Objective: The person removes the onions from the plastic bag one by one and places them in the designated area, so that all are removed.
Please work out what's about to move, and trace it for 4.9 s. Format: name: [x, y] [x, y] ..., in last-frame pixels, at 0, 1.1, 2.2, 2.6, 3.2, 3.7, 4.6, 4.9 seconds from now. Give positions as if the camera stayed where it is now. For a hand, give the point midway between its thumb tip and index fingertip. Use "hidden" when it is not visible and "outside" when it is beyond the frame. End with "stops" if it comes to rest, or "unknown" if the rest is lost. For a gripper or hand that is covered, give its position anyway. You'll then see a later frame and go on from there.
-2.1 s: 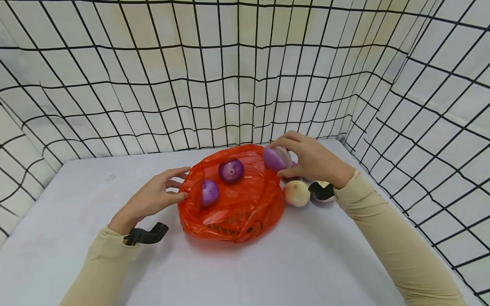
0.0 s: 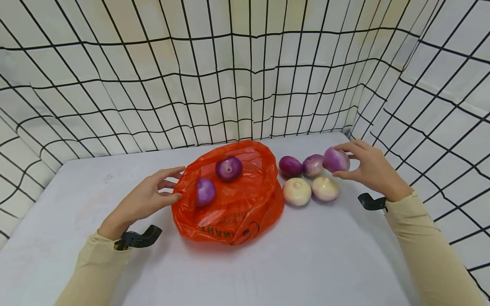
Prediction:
pale purple onion: [336, 161] [342, 168] [342, 171] [340, 171] [339, 172] [334, 173] stops
right hand: [324, 164] [329, 170] [329, 172] [329, 171] [331, 171] [332, 168] [312, 156] [302, 153]

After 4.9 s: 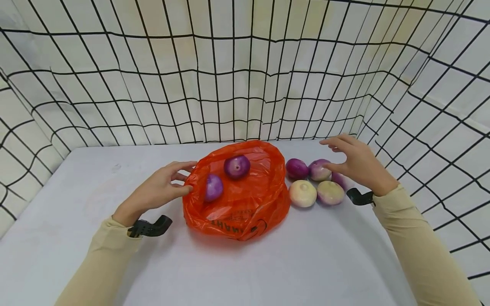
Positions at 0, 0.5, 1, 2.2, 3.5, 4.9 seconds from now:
right hand: [312, 156] [294, 149] [275, 144] [224, 147] [221, 167] [219, 170]

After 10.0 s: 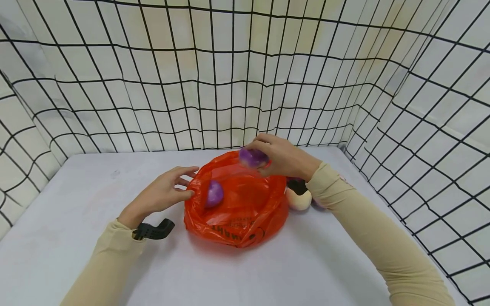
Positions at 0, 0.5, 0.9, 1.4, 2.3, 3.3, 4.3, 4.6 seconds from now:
purple and white onion: [253, 157] [262, 158] [272, 155] [285, 153] [307, 154] [335, 161] [356, 171] [359, 174]
right hand: [242, 162] [252, 161] [264, 158] [275, 153] [298, 154] [327, 161] [347, 171] [351, 174]

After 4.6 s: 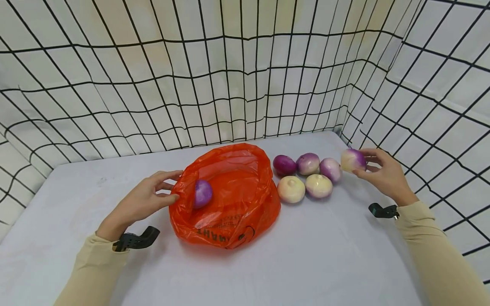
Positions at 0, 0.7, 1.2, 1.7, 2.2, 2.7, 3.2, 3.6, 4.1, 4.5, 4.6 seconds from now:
purple and white onion: [353, 162] [355, 169] [355, 173] [355, 174] [354, 175] [353, 175] [352, 179] stops
right hand: [345, 161] [347, 169] [346, 172] [345, 174] [346, 173] [346, 173] [347, 169] [344, 163] [329, 158] [313, 156] [310, 156]

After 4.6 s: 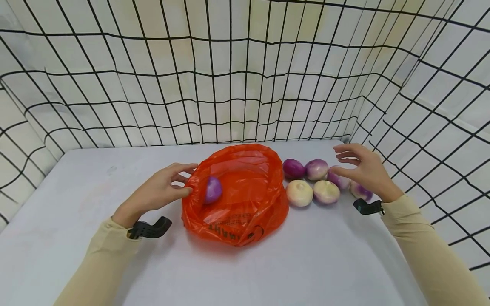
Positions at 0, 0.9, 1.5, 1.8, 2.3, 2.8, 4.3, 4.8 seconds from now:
right hand: [323, 161] [296, 157] [276, 155] [264, 155] [246, 154] [230, 156] [205, 161] [209, 173]

